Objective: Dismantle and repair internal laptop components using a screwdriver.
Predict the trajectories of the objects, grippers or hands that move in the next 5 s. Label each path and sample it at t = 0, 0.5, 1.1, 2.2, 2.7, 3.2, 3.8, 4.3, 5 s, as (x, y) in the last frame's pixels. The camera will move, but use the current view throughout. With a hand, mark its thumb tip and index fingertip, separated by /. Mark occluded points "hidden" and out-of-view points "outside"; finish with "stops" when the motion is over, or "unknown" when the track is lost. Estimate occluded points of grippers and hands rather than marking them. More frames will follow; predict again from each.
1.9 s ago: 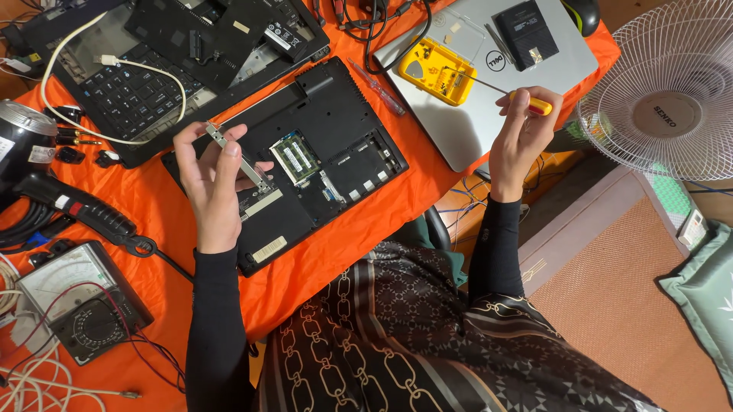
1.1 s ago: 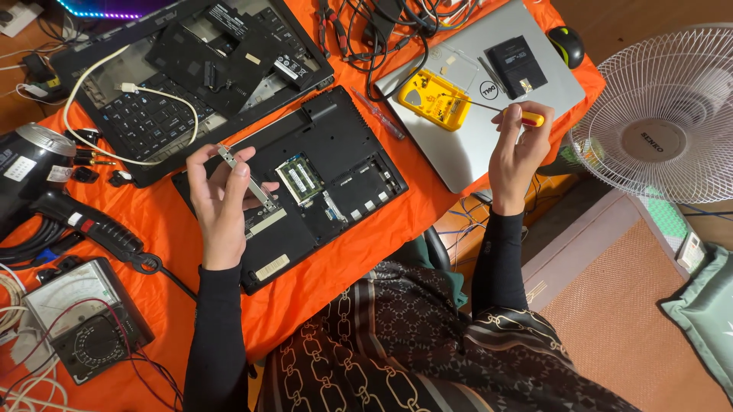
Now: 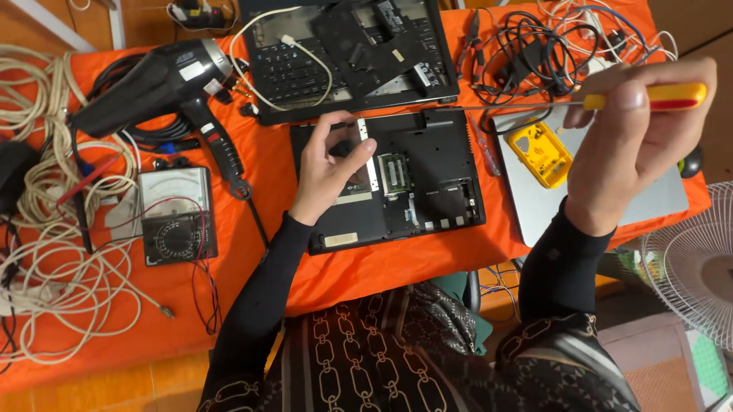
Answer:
yellow and red screwdriver: (590, 102) (479, 80) (476, 81) (428, 78) (408, 82) (402, 87) stops
hard drive in metal caddy: (364, 157) (361, 157) (353, 163) (356, 159) (354, 157) (350, 157) stops
left hand: (368, 146)/(355, 119) (366, 145)/(355, 118) (357, 151)/(344, 126) (362, 150)/(350, 125) (362, 146)/(350, 124) (356, 145)/(344, 123) stops
right hand: (641, 83)/(634, 92) (498, 53)/(504, 68) (492, 54)/(503, 62) (430, 66)/(436, 69) (390, 81)/(414, 27) (380, 98)/(386, 62) (402, 89)/(391, 57) (404, 91)/(397, 48) (397, 84)/(397, 45)

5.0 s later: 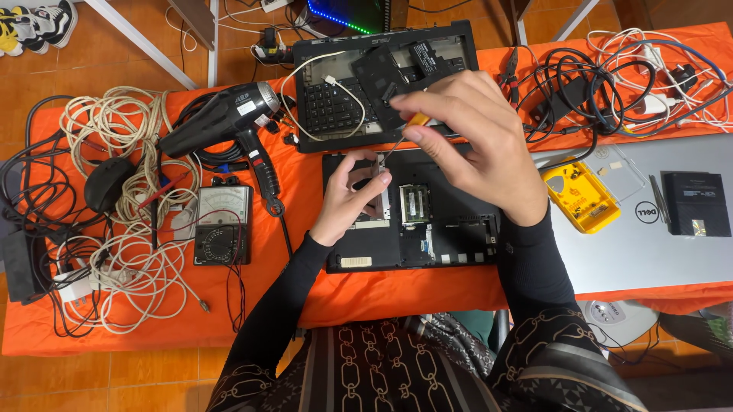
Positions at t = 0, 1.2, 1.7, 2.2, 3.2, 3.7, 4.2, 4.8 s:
right hand: (406, 130)/(404, 100) (407, 134)/(396, 106) (407, 131)/(398, 100) (408, 130)/(399, 92) (411, 128)/(402, 90) (401, 135)/(399, 93) (409, 128)/(396, 79) (412, 131)/(399, 92)

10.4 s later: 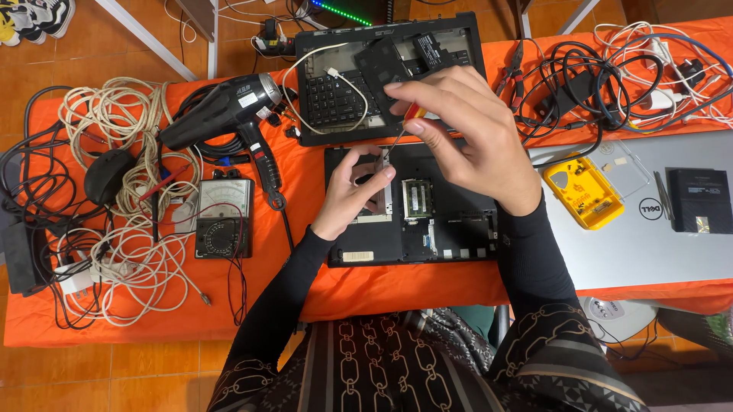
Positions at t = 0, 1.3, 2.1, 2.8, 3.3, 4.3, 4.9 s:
yellow and red screwdriver: (408, 121) (408, 124) (404, 126) (417, 117) hidden hidden (393, 160)
hard drive in metal caddy: (383, 183) (383, 182) (384, 183) (383, 181) (364, 170) (369, 166) (370, 162)
left hand: (389, 172)/(383, 154) (389, 172)/(383, 155) (390, 172)/(385, 154) (388, 173)/(382, 154) (361, 155)/(359, 137) (359, 143)/(370, 129) (370, 149)/(376, 131)
right hand: (406, 121)/(401, 92) (401, 130)/(398, 96) (395, 130)/(391, 97) (409, 118)/(405, 87) (412, 152)/(405, 141) (454, 223)/(437, 199) (367, 207)/(376, 124)

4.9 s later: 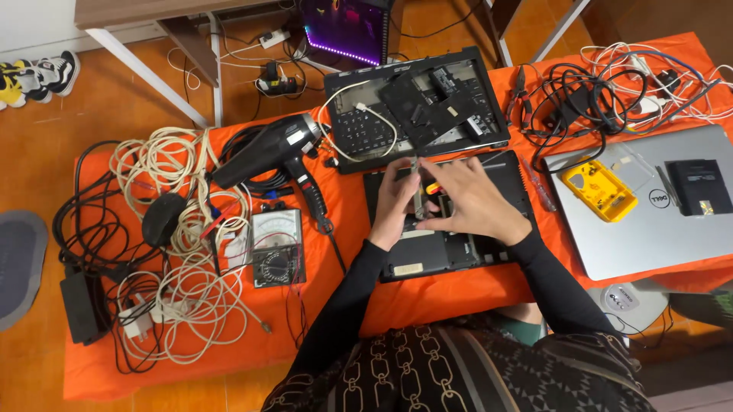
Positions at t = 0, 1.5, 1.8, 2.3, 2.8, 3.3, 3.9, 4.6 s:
yellow and red screwdriver: (442, 185) (464, 177) stops
hard drive in metal caddy: (417, 189) (431, 194) (446, 187) (441, 191) (433, 184) (446, 196) (447, 193) (444, 190)
left hand: (414, 177)/(414, 160) (440, 206)/(428, 159) (457, 246)/(439, 154) (453, 228)/(434, 155) (449, 217)/(417, 150) (458, 233)/(452, 184) (455, 230)/(449, 179) (448, 226)/(449, 174)
right hand: (421, 229)/(425, 155) (436, 225)/(440, 155) (443, 225)/(450, 152) (444, 230)/(444, 158) (440, 221)/(435, 162) (446, 233)/(441, 164) stops

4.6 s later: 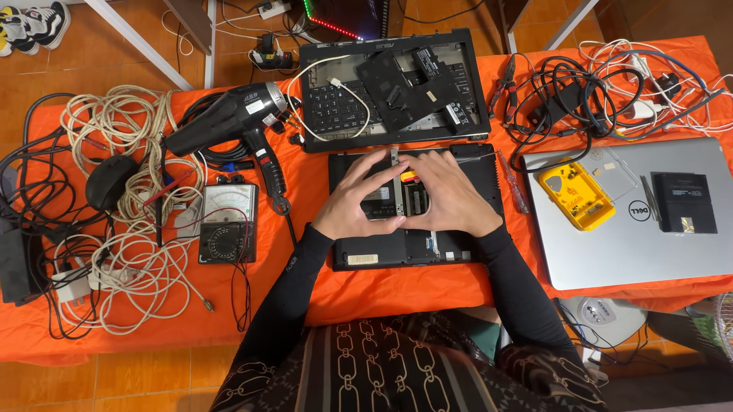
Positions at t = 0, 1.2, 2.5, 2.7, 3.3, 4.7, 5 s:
left hand: (399, 221)/(403, 167) (398, 220)/(385, 158) (400, 220)/(386, 170) (401, 220)/(381, 160) (403, 222)/(396, 177) (399, 217)/(391, 169) (398, 219)/(387, 165)

